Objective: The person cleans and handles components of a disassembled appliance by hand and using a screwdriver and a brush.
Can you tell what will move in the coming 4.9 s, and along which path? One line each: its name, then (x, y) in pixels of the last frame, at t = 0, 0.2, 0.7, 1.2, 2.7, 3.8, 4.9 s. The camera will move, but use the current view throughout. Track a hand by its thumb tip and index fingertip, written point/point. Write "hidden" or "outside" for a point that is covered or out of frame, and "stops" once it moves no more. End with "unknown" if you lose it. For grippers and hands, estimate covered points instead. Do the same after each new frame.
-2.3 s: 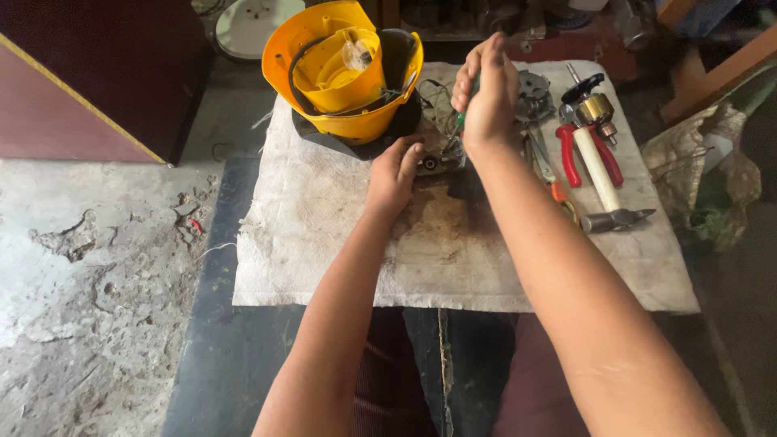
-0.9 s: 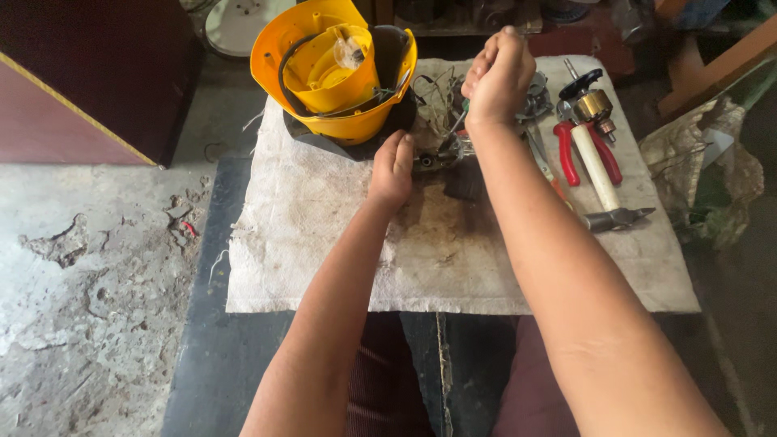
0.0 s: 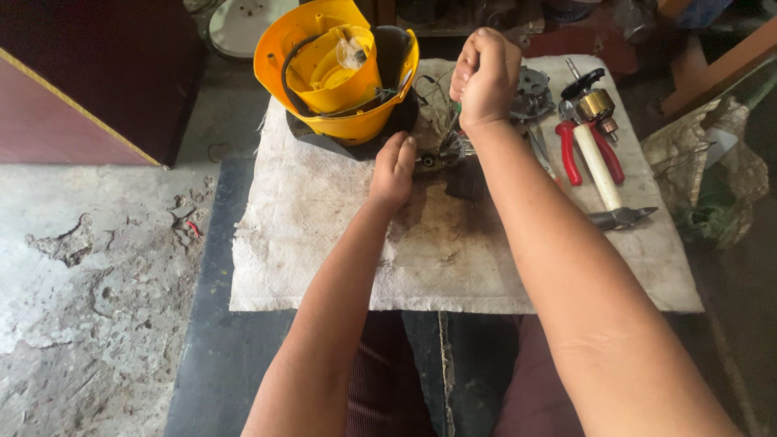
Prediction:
right hand: (484, 32)/(476, 63) (486, 32)/(478, 63) (485, 35)/(481, 64) (517, 38)/(497, 65) (507, 45)/(487, 76) (513, 34)/(492, 64) (495, 38)/(479, 70)

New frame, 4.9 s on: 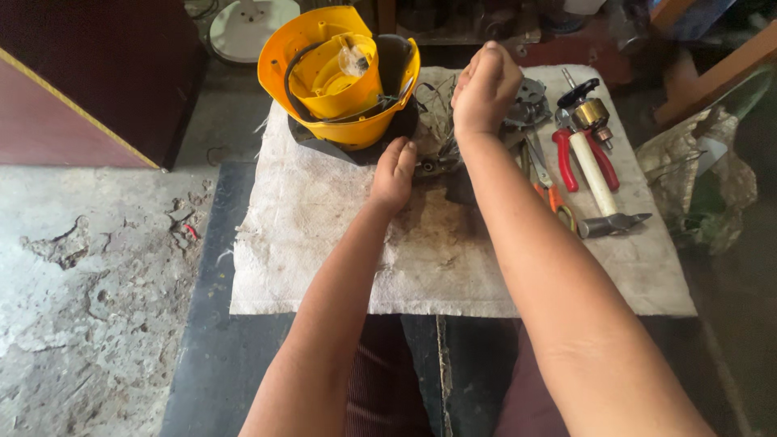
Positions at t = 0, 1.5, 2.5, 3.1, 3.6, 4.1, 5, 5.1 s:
green-handled screwdriver: hidden (457, 95) (482, 72) (473, 165) (468, 225) stops
left hand: (411, 146)/(407, 139) (411, 147)/(414, 146) (410, 143)/(413, 143) (419, 147)/(412, 154) (433, 172)/(428, 141) (430, 174)/(427, 145) (427, 177)/(417, 146) (428, 175)/(419, 146)
right hand: (494, 48)/(479, 78) (492, 29)/(483, 34) (531, 3)/outside (446, 174)/(449, 168) (439, 153)/(443, 147) (438, 155)/(445, 146) (439, 160)/(439, 151) (437, 165)/(437, 156)

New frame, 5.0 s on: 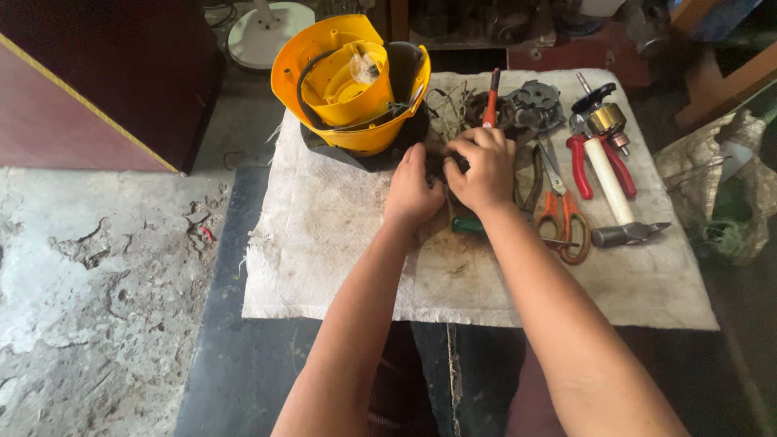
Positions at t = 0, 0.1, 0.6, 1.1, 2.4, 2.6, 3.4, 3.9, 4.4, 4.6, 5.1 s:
green-handled screwdriver: (476, 228) (476, 228) (476, 228) (476, 228) (470, 226) (472, 208) (509, 180) (499, 173) stops
right hand: (448, 163)/(448, 155) (446, 168)/(446, 160) (454, 162)/(453, 156) (453, 162)/(453, 156) (462, 232)/(456, 201) (463, 219)/(453, 195) (518, 189)/(519, 184) (501, 182)/(501, 164) (501, 183)/(502, 163) (501, 182)/(500, 163) (504, 171)/(503, 181)

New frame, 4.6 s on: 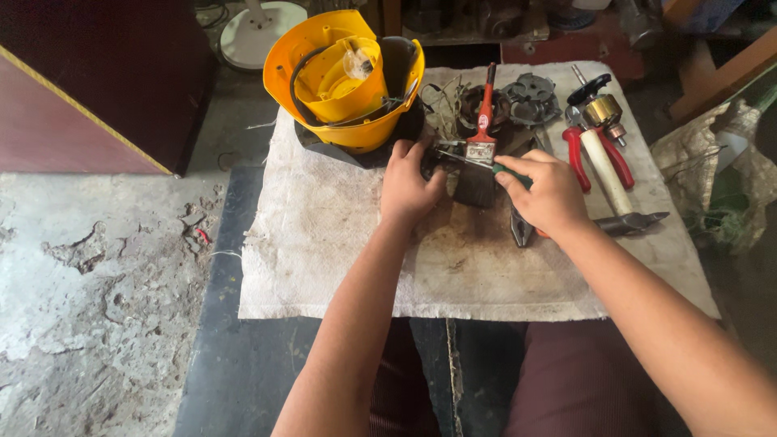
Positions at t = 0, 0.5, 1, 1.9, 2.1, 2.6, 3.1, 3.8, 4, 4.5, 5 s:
green-handled screwdriver: (497, 170) (496, 174) (497, 170) (520, 159) stops
right hand: (498, 178)/(497, 159) (501, 167)/(501, 178) (504, 169)/(499, 162) (466, 158)/(468, 152) (445, 155)/(449, 147) stops

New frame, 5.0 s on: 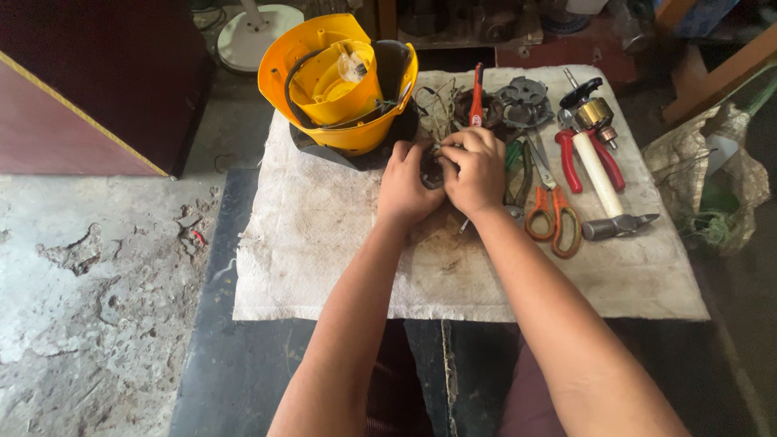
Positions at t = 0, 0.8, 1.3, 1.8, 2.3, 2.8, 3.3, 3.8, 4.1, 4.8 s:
green-handled screwdriver: (511, 160) (511, 160) (511, 160) (511, 160) (511, 160) (511, 160) (511, 160) (488, 180) (498, 162) (483, 167)
red-handled paintbrush: (476, 121) (476, 121) (476, 121) (466, 122) (461, 124) (463, 124) (462, 131) (467, 142) stops
left hand: (444, 179)/(430, 142) (443, 178)/(430, 142) (440, 181)/(427, 147) (445, 178)/(426, 144) (437, 176)/(425, 152) (439, 176)/(423, 143) (442, 187)/(422, 142) (450, 184)/(421, 137) (449, 177)/(418, 138) (445, 175)/(412, 138)
right hand: (443, 161)/(441, 153) (448, 157)/(447, 151) (442, 161)/(440, 153) (441, 158)/(437, 150) (440, 168)/(431, 161) (441, 159)/(437, 150) (465, 161)/(450, 155) (504, 171)/(489, 168) (535, 161)/(512, 153) (484, 179)/(494, 162)

